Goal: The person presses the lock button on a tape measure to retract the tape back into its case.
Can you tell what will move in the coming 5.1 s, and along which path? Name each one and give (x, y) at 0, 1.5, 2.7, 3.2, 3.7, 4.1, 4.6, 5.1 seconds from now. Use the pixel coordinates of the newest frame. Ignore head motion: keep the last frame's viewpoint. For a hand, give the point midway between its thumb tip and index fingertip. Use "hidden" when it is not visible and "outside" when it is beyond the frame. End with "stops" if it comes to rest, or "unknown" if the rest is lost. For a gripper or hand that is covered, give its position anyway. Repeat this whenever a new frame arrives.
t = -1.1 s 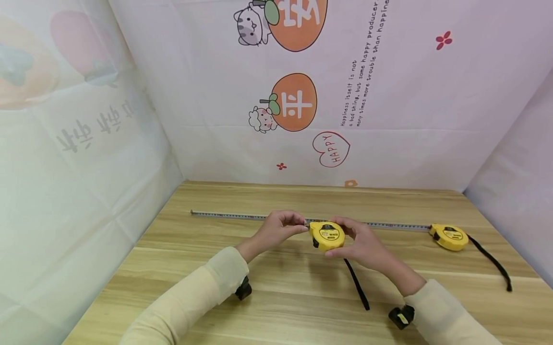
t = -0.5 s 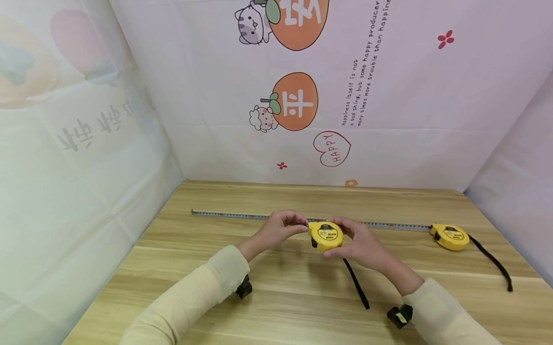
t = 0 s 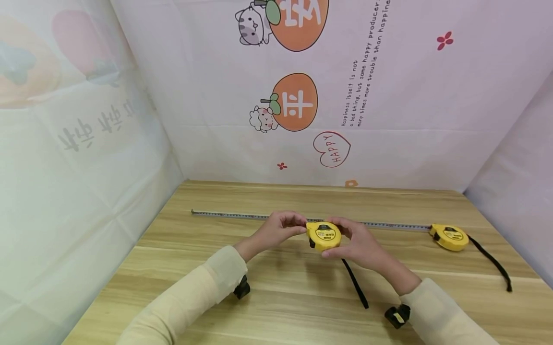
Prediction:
yellow tape measure with black strap: (324, 237) (318, 244) (313, 255) (311, 258) stops
left hand: (312, 228) (317, 246) (311, 257) stops
right hand: (329, 237) (321, 247) (315, 259) stops

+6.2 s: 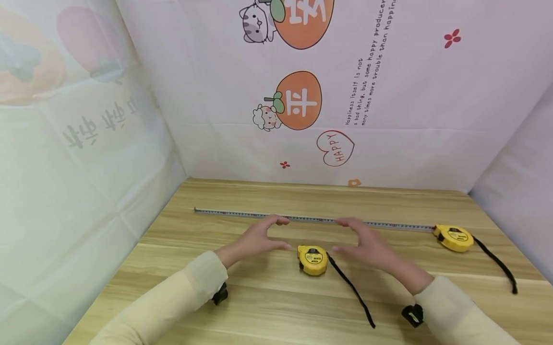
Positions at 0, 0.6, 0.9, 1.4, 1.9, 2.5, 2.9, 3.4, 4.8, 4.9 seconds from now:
yellow tape measure with black strap: (455, 238) (455, 238) (455, 238) (455, 238) (455, 238) (455, 238) (446, 230) (444, 232) (438, 231) (439, 231)
left hand: (296, 234) (263, 215) (245, 211) (223, 208) (210, 209) (204, 209) (203, 211) stops
right hand: (340, 234) (374, 220) (394, 218) (423, 220) (438, 225) (446, 233) stops

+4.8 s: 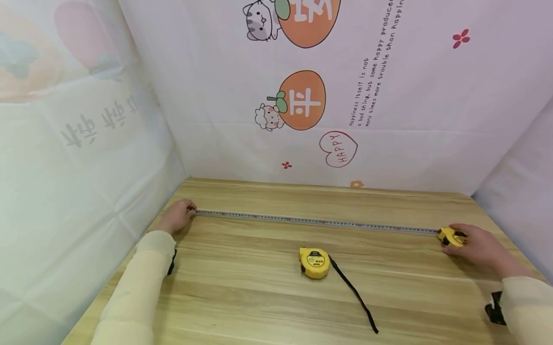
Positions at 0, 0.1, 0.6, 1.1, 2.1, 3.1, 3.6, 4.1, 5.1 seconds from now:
yellow tape measure with black strap: (453, 238) (454, 238) (462, 235) (474, 228) (478, 219) (484, 212) (488, 211) (493, 213) (492, 214)
left hand: (200, 211) (200, 211) (198, 207) (193, 202) (184, 194) (179, 190) (177, 187) (178, 184) (182, 185)
right hand: (451, 238) (452, 238) (457, 235) (464, 226) (468, 217) (468, 212) (469, 215) (473, 218) (473, 207)

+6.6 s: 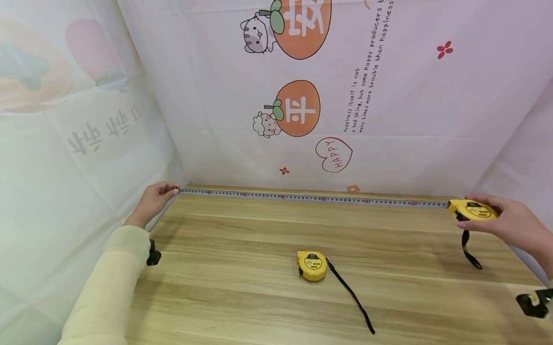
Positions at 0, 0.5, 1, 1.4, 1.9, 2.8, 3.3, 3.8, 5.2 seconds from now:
yellow tape measure with black strap: (473, 211) (471, 212) (462, 210) (459, 208) (453, 207) (447, 206) (443, 205) (437, 204) (432, 205)
left hand: (184, 189) (185, 188) (192, 188) (192, 187) (194, 188) (199, 188) (202, 187) (204, 187) (211, 189)
right hand: (468, 209) (467, 211) (462, 209) (459, 207) (455, 205) (449, 206) (445, 205) (441, 204) (437, 205)

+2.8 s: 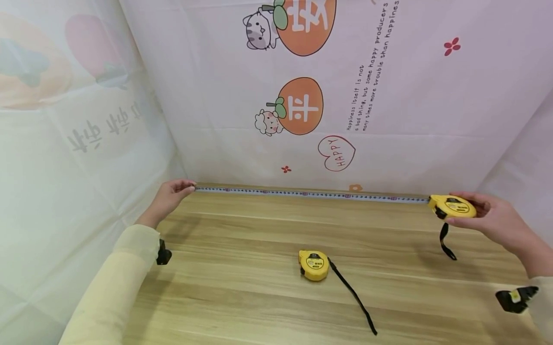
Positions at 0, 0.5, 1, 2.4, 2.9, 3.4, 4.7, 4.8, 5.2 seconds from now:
yellow tape measure with black strap: (453, 207) (448, 206) (442, 205) (437, 206) (436, 206) (434, 206) (430, 206) stops
left hand: (200, 186) (203, 185) (205, 185) (212, 188) (215, 188) (218, 188) (224, 189) stops
right hand: (454, 207) (451, 205) (446, 205) (442, 205) (441, 205) (439, 205) (434, 206) stops

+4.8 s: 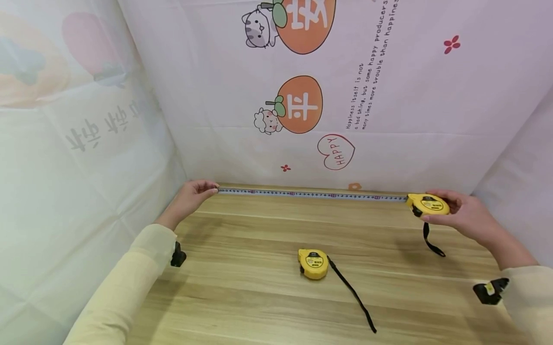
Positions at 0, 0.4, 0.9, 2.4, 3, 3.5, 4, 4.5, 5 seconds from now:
yellow tape measure with black strap: (429, 205) (426, 205) (425, 204) (418, 205) (418, 205) (415, 206) (412, 208) (409, 208) (407, 208)
left hand: (224, 189) (226, 189) (229, 189) (234, 191) (236, 192) (238, 193) (239, 195) (242, 196) (245, 196)
right hand: (432, 204) (430, 204) (429, 203) (422, 203) (420, 203) (417, 205) (415, 206) (411, 206) (409, 206)

